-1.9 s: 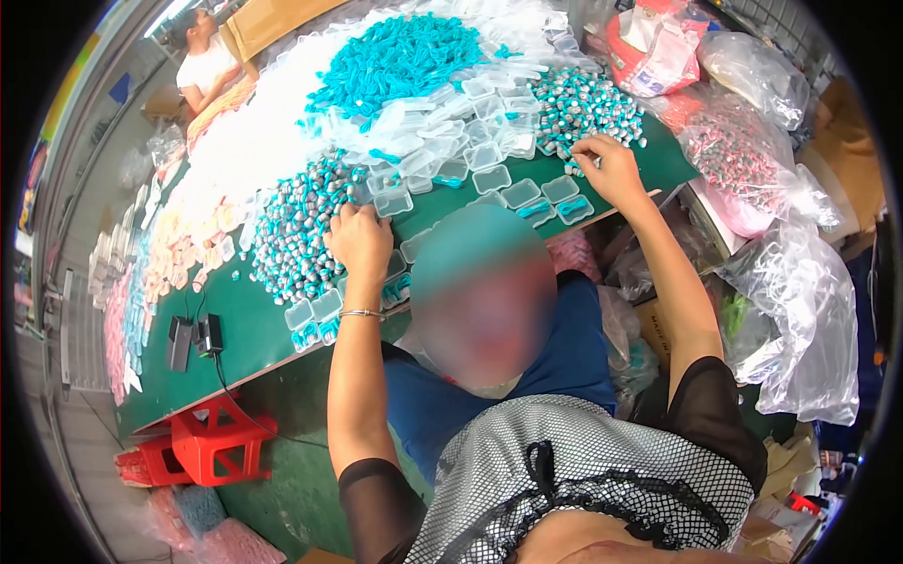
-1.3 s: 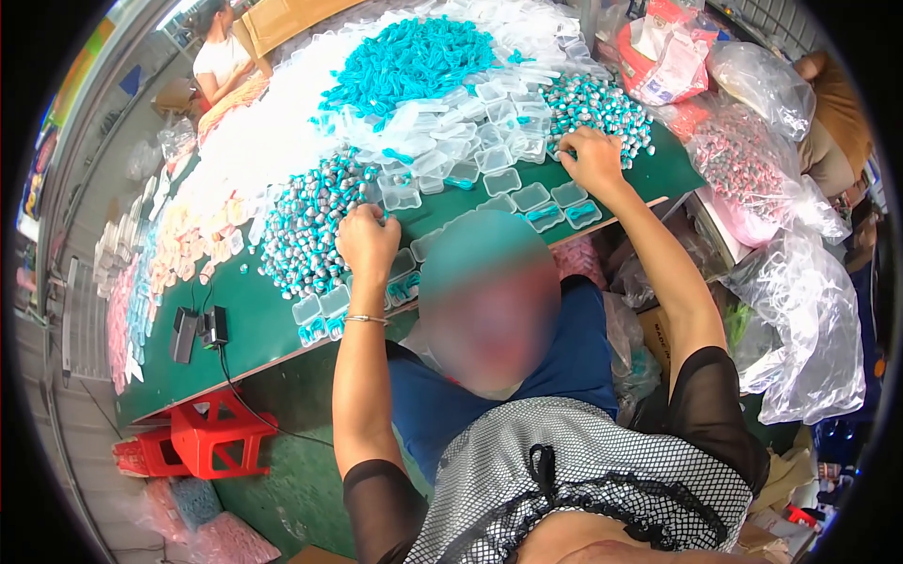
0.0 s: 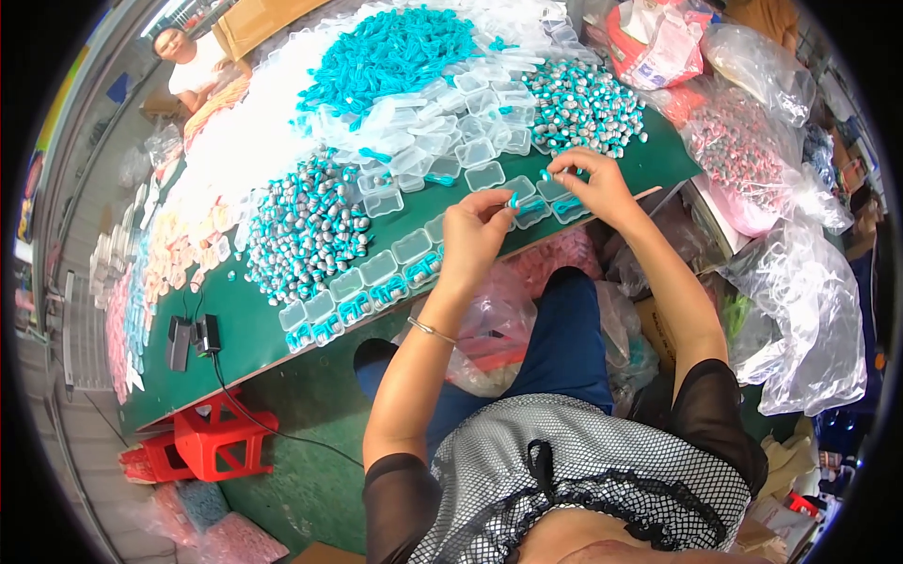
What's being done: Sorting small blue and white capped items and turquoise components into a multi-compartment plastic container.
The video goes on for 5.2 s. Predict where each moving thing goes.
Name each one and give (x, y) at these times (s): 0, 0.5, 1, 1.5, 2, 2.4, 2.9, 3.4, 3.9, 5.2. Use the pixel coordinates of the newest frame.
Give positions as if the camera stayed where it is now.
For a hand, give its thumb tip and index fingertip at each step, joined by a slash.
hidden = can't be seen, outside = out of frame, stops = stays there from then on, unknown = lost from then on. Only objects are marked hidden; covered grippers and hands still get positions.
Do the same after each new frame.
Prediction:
small turquoise and white capped piece: (545, 175) (533, 207) (531, 210) (528, 206) (533, 206) (529, 205) (533, 206) stops
left hand: (513, 210)/(510, 194) (517, 218)/(520, 212) (519, 218)/(521, 207) (523, 214)/(523, 199) (520, 212)/(519, 203) (521, 217)/(519, 208) (526, 225)/(524, 206) (515, 211)/(520, 202) (509, 208)/(516, 198) (361, 223)/(358, 221)
right hand: (558, 177)/(553, 169) (547, 215)/(543, 211) (543, 214)/(539, 203) (543, 211)/(538, 200) (540, 210)/(538, 198) (541, 211)/(538, 198) (540, 214)/(540, 201) (541, 212)/(538, 201) (555, 205)/(548, 197) (554, 131)/(547, 121)

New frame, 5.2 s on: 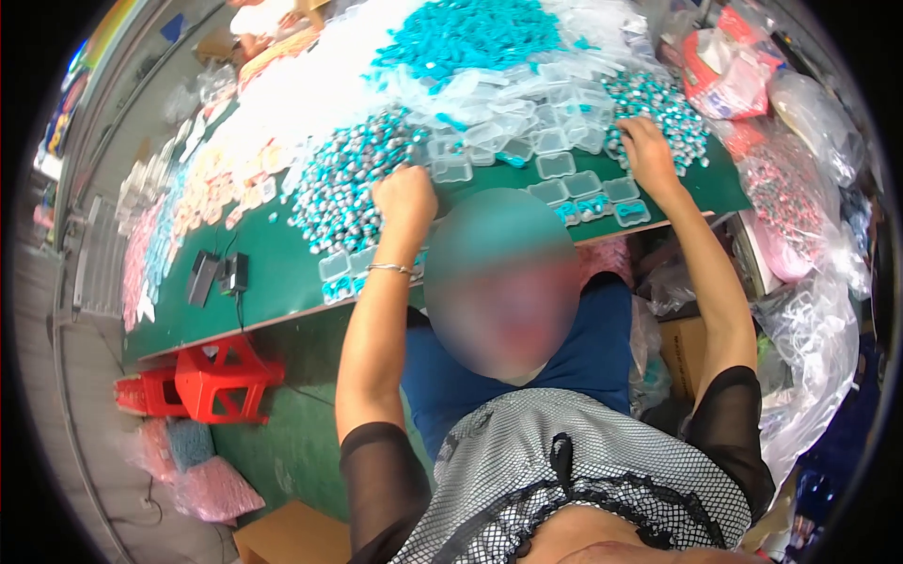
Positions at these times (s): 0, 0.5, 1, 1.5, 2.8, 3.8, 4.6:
small turquoise and white capped piece: hidden (636, 158) (637, 205) (632, 209) (630, 208) (628, 209) (632, 215)
left hand: (420, 187)/(417, 185) (462, 169)/(463, 162) (619, 216)/(619, 208) (622, 218)/(621, 214) (618, 223)/(615, 206) (620, 226)/(620, 211) (623, 227)/(625, 214)
right hand: (624, 137)/(619, 126) (638, 158)/(636, 152) (644, 211)/(643, 202) (640, 219)/(640, 213) (640, 217)/(640, 209) (634, 214)/(640, 205) (637, 223)/(642, 212)

